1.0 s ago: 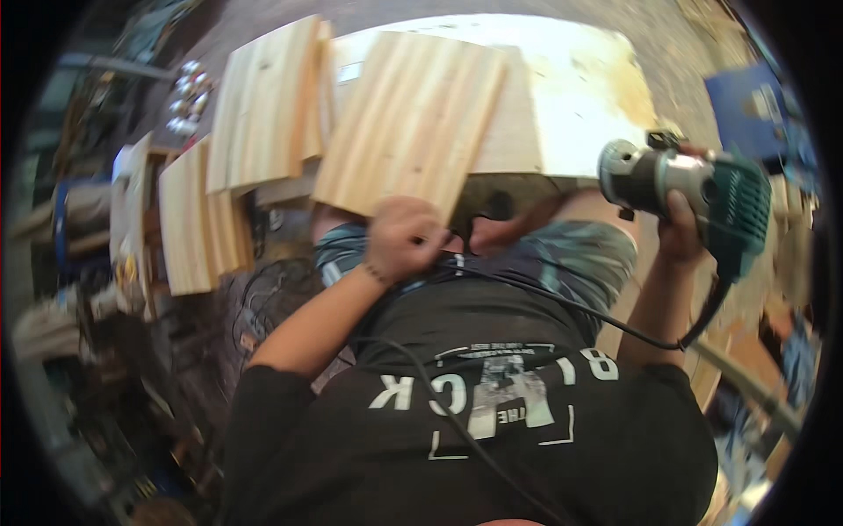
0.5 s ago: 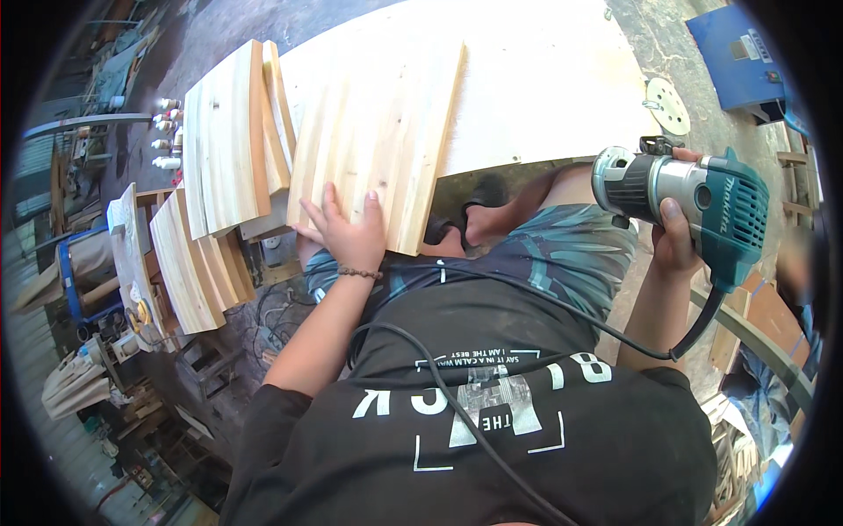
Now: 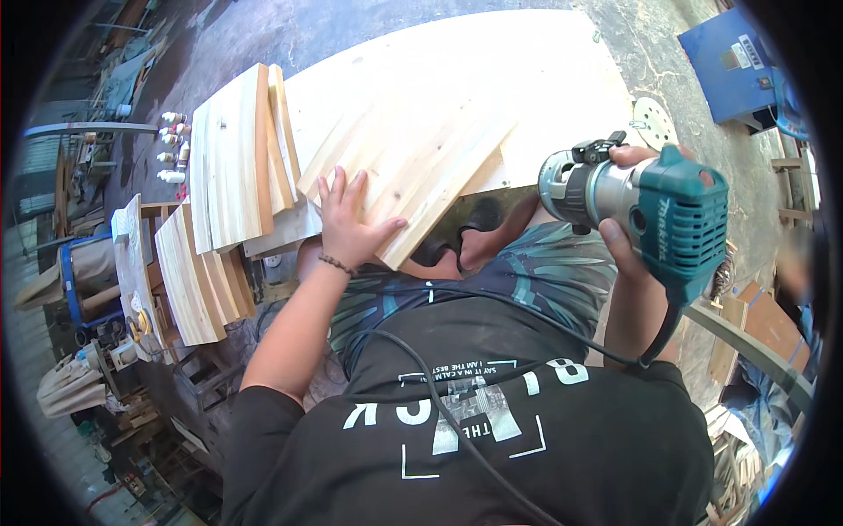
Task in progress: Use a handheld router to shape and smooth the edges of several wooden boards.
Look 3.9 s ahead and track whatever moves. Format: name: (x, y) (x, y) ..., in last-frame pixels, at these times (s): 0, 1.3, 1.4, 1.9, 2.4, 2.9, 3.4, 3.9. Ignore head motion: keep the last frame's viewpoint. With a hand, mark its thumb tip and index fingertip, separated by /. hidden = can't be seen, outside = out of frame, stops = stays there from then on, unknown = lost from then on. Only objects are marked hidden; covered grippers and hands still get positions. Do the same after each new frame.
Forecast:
teal and silver handheld router: (637, 204) (608, 155) (604, 152) (595, 144) (591, 119) (568, 67) (517, 47) (484, 31)
light striped wooden board: (408, 160) (432, 144) (429, 145) (427, 148) (430, 147) (435, 145) (425, 141) (422, 136)
left hand: (396, 221)/(355, 173) (384, 145)/(356, 106) (367, 148)/(336, 112) (375, 149)/(340, 112) (377, 153)/(342, 112) (383, 157)/(344, 110) (383, 159)/(345, 111) (375, 156)/(339, 112)
right hand: (598, 219)/(655, 151) (572, 164)/(594, 118) (567, 161)/(585, 117) (563, 163)/(584, 109) (562, 131)/(582, 77) (543, 79)/(549, 49) (500, 22)/(498, 12) outside

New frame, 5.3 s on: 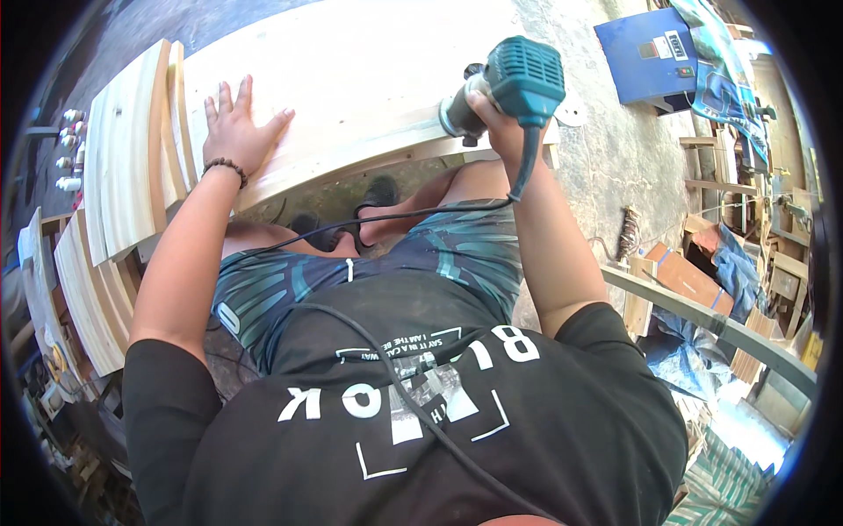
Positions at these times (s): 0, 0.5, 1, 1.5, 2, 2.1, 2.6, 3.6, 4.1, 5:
teal and silver handheld router: (501, 92) (498, 122) (393, 261) (428, 327) (408, 168) (384, 157) (325, 136) (509, 99) (487, 97) (479, 104)
left hand: (288, 116)/(246, 78) (301, 123)/(284, 99) (376, 353)/(334, 207) (410, 406)/(401, 288) (390, 257)/(355, 169) (378, 208)/(341, 161) (306, 197)/(301, 156) (338, 191)/(317, 138) (290, 218)/(277, 179) (358, 440)/(339, 433)
right hand: (467, 97)/(481, 80) (451, 142)/(463, 98) (360, 253)/(380, 149) (378, 316)/(405, 263) (404, 184)/(358, 143) (382, 170)/(331, 152) (371, 213)/(368, 148) (493, 122)/(526, 102) (473, 127)/(510, 99) (471, 108)/(488, 107)

